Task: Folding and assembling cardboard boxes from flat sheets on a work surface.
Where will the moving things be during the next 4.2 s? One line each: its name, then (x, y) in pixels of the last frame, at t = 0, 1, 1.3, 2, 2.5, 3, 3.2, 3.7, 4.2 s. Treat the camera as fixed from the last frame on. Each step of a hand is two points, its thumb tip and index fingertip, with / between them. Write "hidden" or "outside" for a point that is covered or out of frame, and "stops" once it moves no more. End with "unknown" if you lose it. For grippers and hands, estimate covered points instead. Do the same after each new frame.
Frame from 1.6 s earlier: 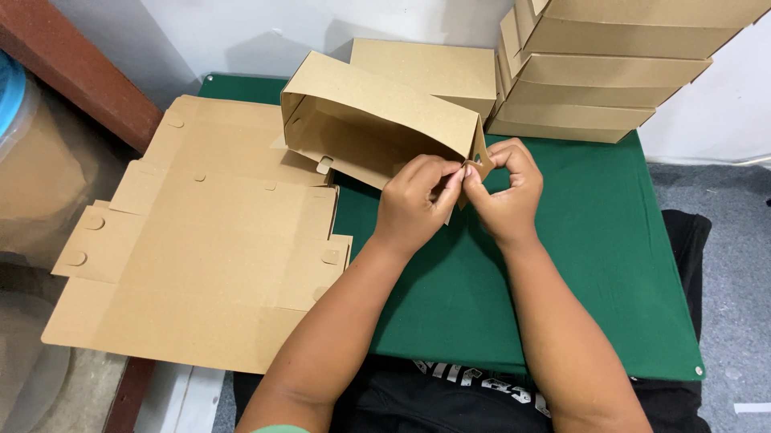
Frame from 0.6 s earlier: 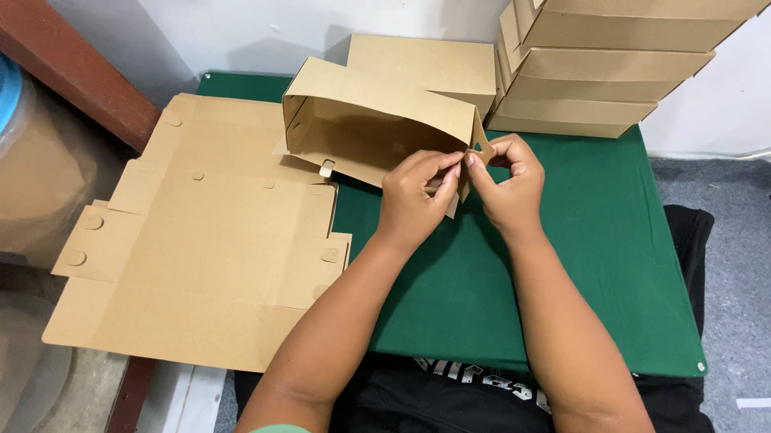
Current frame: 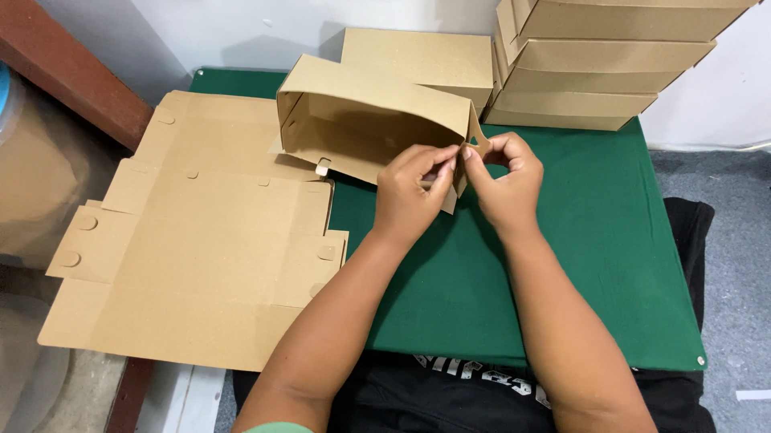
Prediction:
left hand: (449, 160)/(458, 146) (451, 157)/(456, 147) (449, 154)/(449, 134) (463, 168)/(454, 170) (459, 159)/(450, 159) (446, 186)/(442, 155) (441, 175)/(437, 167) (429, 161)/(431, 152) (434, 159)/(434, 152)
right hand: (467, 152)/(478, 158) (457, 151)/(466, 153) (460, 152)/(461, 147) (464, 157)/(461, 153) (455, 180)/(459, 159) (470, 165)/(474, 165) (477, 158)/(481, 163) (467, 169)/(471, 168) (465, 167)/(471, 170)

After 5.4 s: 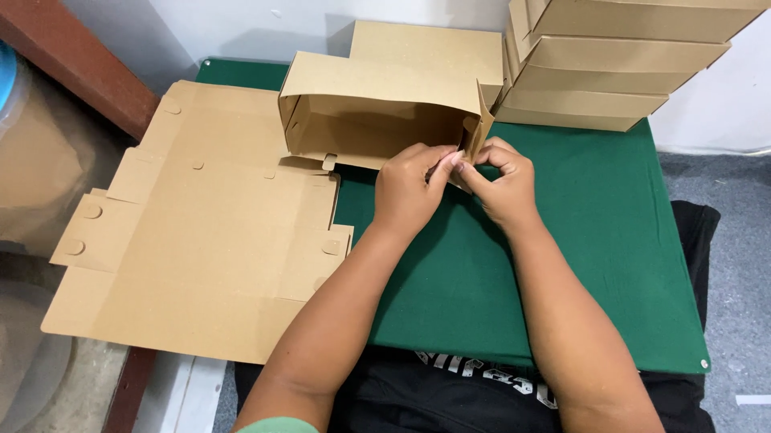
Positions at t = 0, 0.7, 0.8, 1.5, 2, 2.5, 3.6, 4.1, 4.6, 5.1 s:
brown cardboard box with hinged lid: (384, 114) (377, 117) (376, 116) (368, 83) (425, 71) (462, 97) (426, 134) (412, 149) stops
left hand: (455, 156)/(456, 151) (455, 158)/(454, 144) (460, 159)/(460, 145) (441, 140)/(444, 129) (471, 163)/(473, 117) (331, 95)/(274, 71) (301, 105)/(296, 86) (523, 264)/(491, 189) (496, 253)/(490, 212) (492, 201)/(487, 201)
right hand: (455, 164)/(471, 174) (467, 164)/(469, 164) (466, 164)/(468, 163) (478, 153)/(477, 135) (487, 156)/(528, 102) (569, 131)/(538, 101) (538, 147)/(534, 131) (520, 142)/(525, 148) (511, 141)/(514, 152) (518, 136)/(514, 143)

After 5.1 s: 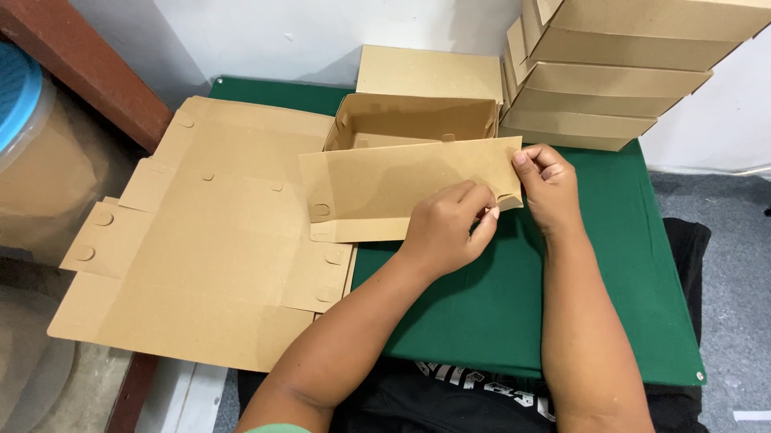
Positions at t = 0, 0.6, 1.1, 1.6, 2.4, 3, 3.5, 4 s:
brown cardboard box with hinged lid: (413, 161) (412, 156) (408, 153) stops
left hand: (494, 213)/(489, 213) (473, 202)/(466, 207) (470, 204)/(461, 211) (478, 205)/(473, 203) (470, 196)/(470, 178) (466, 195)/(470, 178) (462, 191)/(463, 187) (462, 193)/(461, 196)
right hand: (517, 153)/(513, 159) (499, 190)/(503, 200) (500, 187)/(512, 194) (493, 193)/(504, 200) (484, 186)/(494, 192) (479, 190)/(488, 192) (478, 185)/(486, 190) (474, 189)/(478, 194)

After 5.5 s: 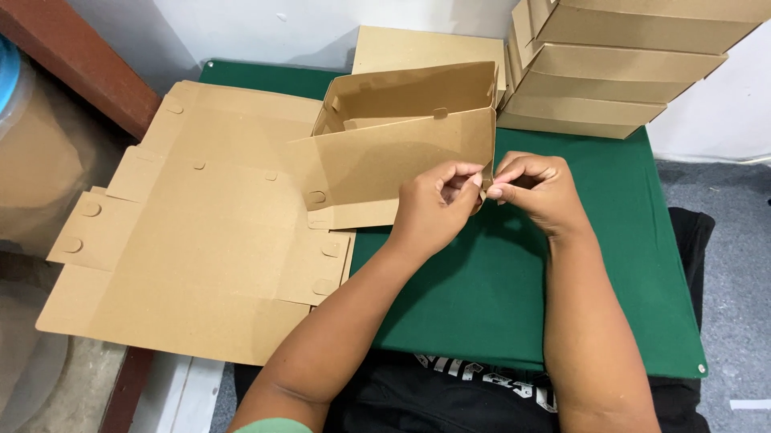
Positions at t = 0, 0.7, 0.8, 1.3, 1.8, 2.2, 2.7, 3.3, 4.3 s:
brown cardboard box with hinged lid: (404, 138) (403, 136) (403, 136) (403, 139) (403, 140) (404, 140) (411, 154) (416, 154) (409, 95)
left hand: (473, 182)/(482, 172) (470, 180)/(476, 162) (466, 179)/(473, 161) (474, 183)/(482, 172) (472, 183)/(480, 171) (473, 186)/(477, 176) (477, 186)/(490, 170) (475, 173)/(483, 153) (366, 60)/(336, 74)
right hand: (485, 193)/(497, 190) (483, 173)/(488, 178) (485, 179)/(489, 181) (485, 189)/(490, 183) (487, 187)/(490, 186) (484, 187)/(487, 187) (492, 185)/(500, 169) (489, 214)/(504, 214) (511, 186)/(502, 175)

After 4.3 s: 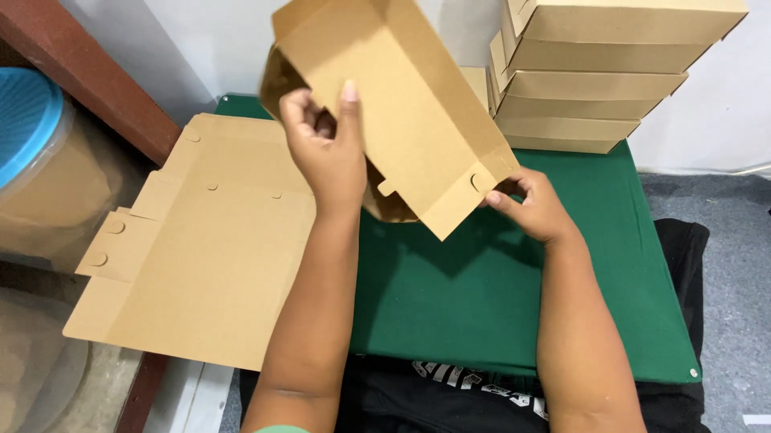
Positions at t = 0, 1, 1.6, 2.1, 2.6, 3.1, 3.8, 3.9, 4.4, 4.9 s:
brown cardboard box with hinged lid: (388, 118) (442, 140) (415, 143) (380, 130) (390, 130) (388, 129) (389, 128) (388, 129) (389, 130) (388, 136)
left hand: (345, 90)/(322, 103) (422, 148)/(405, 112) (503, 155)/(490, 177) (514, 166)/(468, 152) (475, 155)/(466, 133) (462, 148)/(472, 135) (472, 158)/(475, 149) (470, 157)/(475, 151) (474, 158)/(480, 144) (475, 163)/(490, 144)
right hand: (487, 195)/(481, 187) (552, 152)/(551, 126) (507, 158)/(514, 142) (481, 184)/(490, 174) (501, 162)/(497, 147) (504, 156)/(504, 156) (482, 162)/(488, 167) (482, 162)/(488, 169) (490, 158)/(493, 162) (492, 156)/(490, 155)

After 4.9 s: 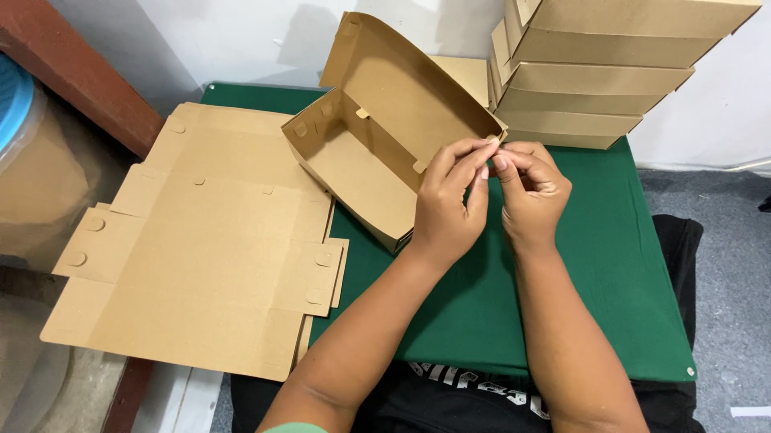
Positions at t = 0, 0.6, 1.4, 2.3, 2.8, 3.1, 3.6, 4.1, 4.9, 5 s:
brown cardboard box with hinged lid: (388, 132) (386, 135) (427, 166) (439, 180) (438, 181) (438, 180) (413, 157) (419, 158) stops
left hand: (481, 163)/(497, 142) (490, 176)/(505, 148) (365, 72)/(346, 48) (358, 114)/(361, 74) (361, 108)/(362, 80) (358, 110)/(361, 82) (325, 100)/(341, 93) (336, 127)/(335, 121) (338, 132)/(337, 111) (337, 135)/(337, 117)
right hand: (497, 155)/(494, 153) (494, 163)/(518, 130) (549, 144)/(549, 115) (552, 146)/(569, 185) (563, 146)/(571, 184) (552, 142)/(546, 163) (522, 152)/(518, 147) (508, 157)/(501, 164) (511, 147)/(504, 153) (507, 151)/(501, 154)

